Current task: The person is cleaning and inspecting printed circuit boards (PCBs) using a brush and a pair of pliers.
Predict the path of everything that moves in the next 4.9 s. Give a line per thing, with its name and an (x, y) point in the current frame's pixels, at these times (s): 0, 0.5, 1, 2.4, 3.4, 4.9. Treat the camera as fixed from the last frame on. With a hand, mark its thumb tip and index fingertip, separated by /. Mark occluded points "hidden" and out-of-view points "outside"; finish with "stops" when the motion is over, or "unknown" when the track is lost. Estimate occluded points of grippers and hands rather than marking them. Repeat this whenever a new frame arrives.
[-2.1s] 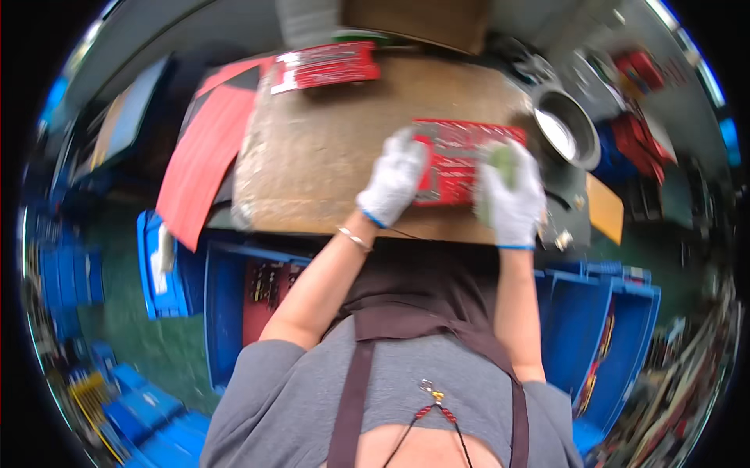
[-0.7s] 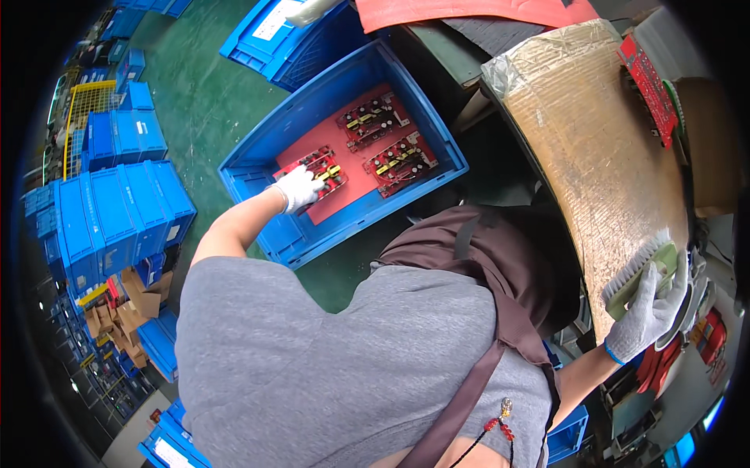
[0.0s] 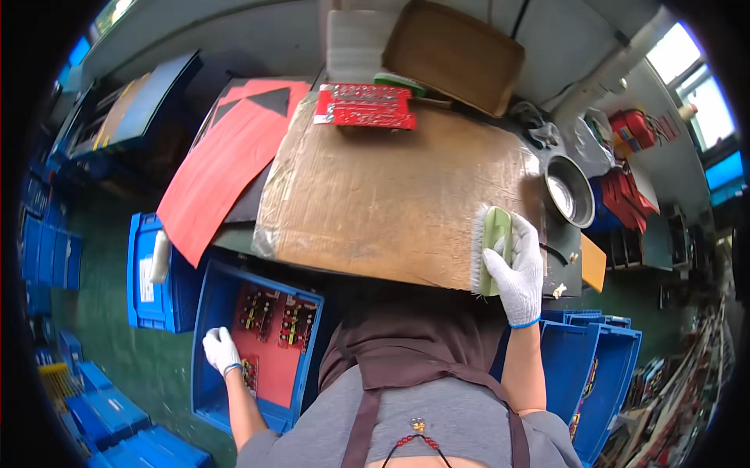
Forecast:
red circuit board: (364, 106) (364, 106) (359, 117) (457, 206) (458, 210) (452, 211)
green scrub brush with white bristles: (491, 249) (559, 181) (559, 174) (479, 180) (415, 195) (447, 239)
left hand: (216, 335)/(211, 337) (279, 94)/(280, 103) (308, 124)/(304, 127) (422, 228)/(427, 214) (401, 212)/(422, 210) (403, 216)/(408, 203)
right hand: (486, 250)/(507, 212) (561, 177)/(570, 166) (558, 162)/(562, 153) (454, 178)/(460, 159) (425, 197)/(429, 169) (449, 248)/(465, 219)

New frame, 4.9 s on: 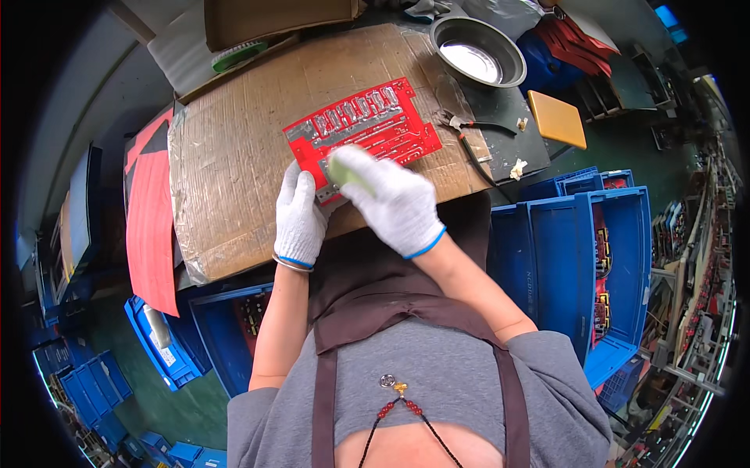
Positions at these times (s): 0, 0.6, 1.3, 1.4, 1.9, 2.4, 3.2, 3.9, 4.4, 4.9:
green scrub brush with white bristles: (350, 174) (457, 128) (364, 177) (414, 155) (415, 149) (351, 167) (328, 169) (331, 168) (383, 132) (326, 166)
left hand: (301, 171)/(307, 153) (304, 167)/(313, 149) (267, 170)/(317, 146) (264, 169)/(318, 146) (282, 172)/(319, 151) (322, 180)/(320, 152) stops
right hand: (360, 182)/(359, 144) (430, 136)/(444, 105) (369, 194)/(356, 162) (399, 173)/(395, 139) (395, 170)/(392, 134) (359, 173)/(356, 136) (343, 173)/(333, 140) (341, 177)/(329, 145) (381, 148)/(377, 114) (332, 180)/(325, 141)

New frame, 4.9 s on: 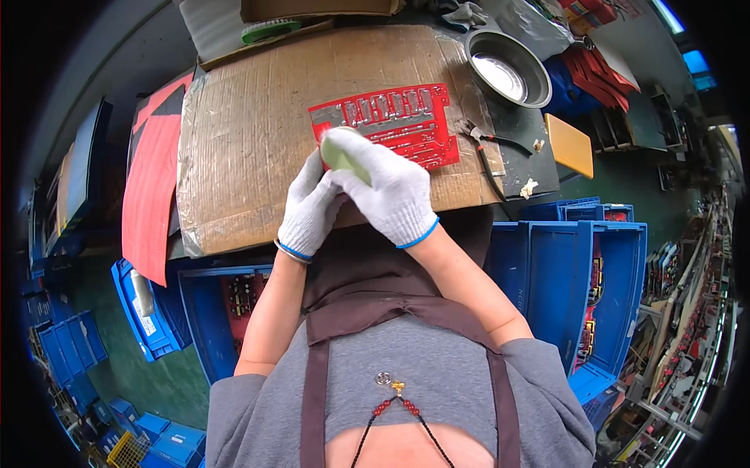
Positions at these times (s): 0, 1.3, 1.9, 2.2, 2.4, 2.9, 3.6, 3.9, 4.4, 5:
red circuit board: (384, 131) (372, 138) (373, 141) (379, 139) (382, 140) (382, 137) (386, 137) (376, 134) (374, 131) (182, 331)
green scrub brush with white bristles: (345, 156) (423, 124) (411, 93) (424, 131) (426, 162) (449, 99) (323, 100) (371, 159) (485, 154) (435, 137)
left hand: (332, 173)/(332, 144) (332, 173)/(326, 143) (335, 175)/(328, 144) (336, 176)/(330, 144) (336, 174)/(329, 143) (337, 174)/(330, 143) (340, 172)/(336, 141) (313, 157)/(333, 138) (328, 155)/(335, 135) (179, 378)/(175, 361)
right hand: (348, 171)/(348, 130) (408, 131)/(419, 95) (402, 103)/(410, 70) (410, 145)/(421, 106) (414, 178)/(424, 140) (436, 105)/(451, 74) (318, 115)/(309, 72) (362, 172)/(367, 134) (473, 147)/(489, 117) (427, 122)/(437, 84)

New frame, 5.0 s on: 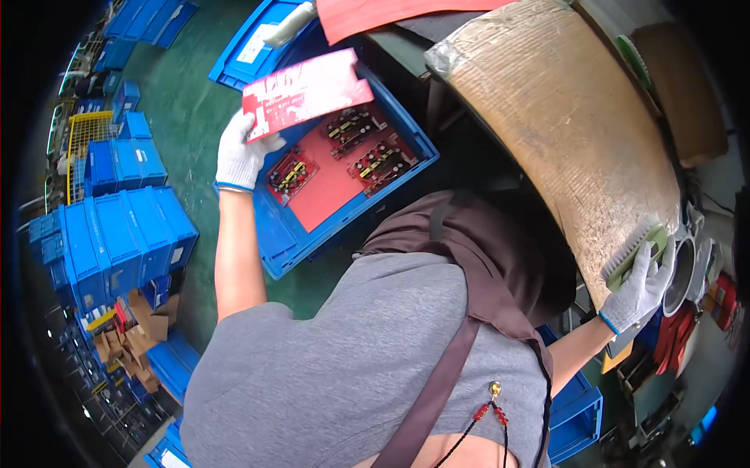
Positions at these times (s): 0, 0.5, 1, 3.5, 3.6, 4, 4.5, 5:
red circuit board: (305, 92) (307, 200) (314, 213) hidden hidden hidden hidden hidden
green scrub brush with white bristles: (635, 255) (631, 245) (617, 239) (660, 280) (658, 292) (650, 287) (640, 287) (651, 304)
red foam sheet: (393, 12) (393, 12) hidden (374, 167) (426, 176) stops
shallow cardboard tray: (682, 94) (682, 94) (682, 94) (682, 94) (682, 94) (682, 94) (682, 95) (697, 119)
left hand: (247, 116)/(260, 102) (288, 195)/(291, 190) (301, 236)/(299, 224) (287, 167)/(276, 163) (315, 127)/(294, 128) (411, 34)/(389, 17) (655, 128)/(666, 121) (681, 148)/(688, 153)
right hand: (646, 247)/(665, 239) (640, 233)/(660, 223) (627, 228)/(648, 218) (637, 280)/(663, 271) (641, 284)/(658, 273) (632, 279)/(644, 270) (618, 278)/(636, 277) (637, 301)/(647, 302)

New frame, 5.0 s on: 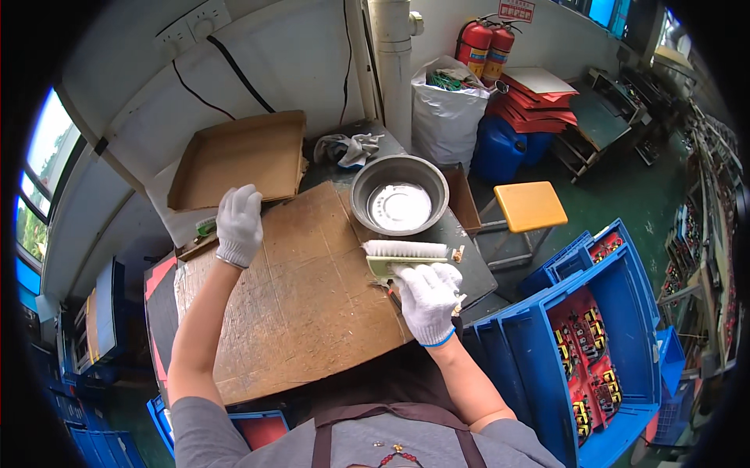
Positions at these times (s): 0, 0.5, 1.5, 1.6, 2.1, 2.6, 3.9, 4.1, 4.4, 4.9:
green scrub brush with white bristles: (405, 257) (398, 155) (395, 184) stops
shallow cardboard tray: (238, 160) (363, 187) (388, 182) stops
red circuit board with black cable: (588, 330) (588, 330) (590, 327) (590, 326) (630, 300) (288, 300) (309, 301) stops
black and orange pliers: (388, 290) (388, 290) (388, 290) (388, 290) (388, 290) (388, 290) (388, 290) (407, 298) (406, 302) (350, 297)
left hand: (253, 207)/(256, 197) (396, 249)/(398, 241) (351, 244)/(365, 218) (344, 245)/(348, 218) (244, 312)/(237, 297) (273, 273)/(275, 245) (290, 281)/(281, 258) (294, 282)/(281, 258) (293, 281)/(279, 258) (308, 288)/(288, 263)
right hand: (399, 281)/(396, 271) (394, 183)/(392, 177) (587, 338)/(597, 330) (593, 342)/(597, 335) (655, 301)/(666, 291) (287, 341)/(271, 336) (397, 327)/(409, 277) (405, 331)/(420, 288) (410, 323)/(420, 296) (372, 313)/(356, 275)

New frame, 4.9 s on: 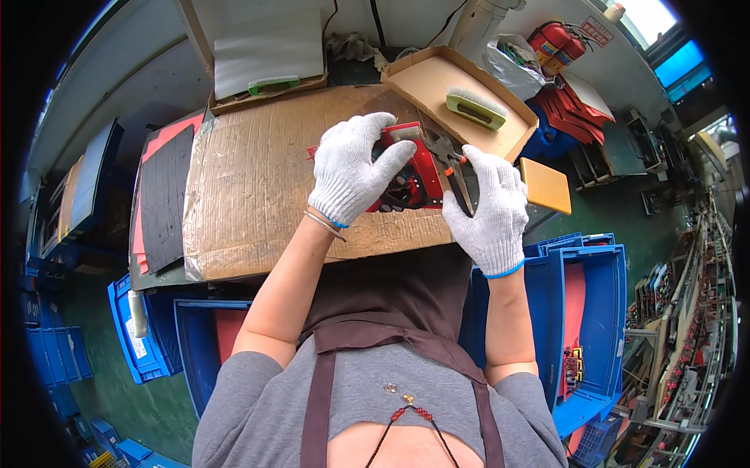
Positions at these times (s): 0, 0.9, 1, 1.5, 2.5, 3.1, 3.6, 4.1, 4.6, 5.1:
red circuit board with black cable: (393, 171) (384, 181) (383, 185) (380, 199) (347, 235) (342, 240) (335, 227) (352, 221) (355, 219) (346, 210)
black and orange pliers: (454, 167) (422, 178) (422, 181) (410, 197) (394, 248) (370, 248) (457, 236) (499, 256) (494, 258) (515, 255)
left hand: (408, 149)/(385, 124) (376, 155)/(364, 124) (372, 159)/(362, 126) (355, 163)/(364, 129) (325, 205)/(334, 166) (326, 220)/(331, 179) (303, 197)/(311, 158) (329, 173)/(338, 142) (328, 175)/(344, 141) (322, 162)/(334, 134)
right hand: (454, 194)/(467, 150) (426, 209)/(403, 191) (428, 209)/(401, 194) (429, 215)/(403, 204) (407, 286)/(396, 235) (382, 284)/(371, 236) (449, 260)/(448, 239) (495, 271)/(507, 246) (492, 281)/(505, 247) (508, 271)/(519, 244)

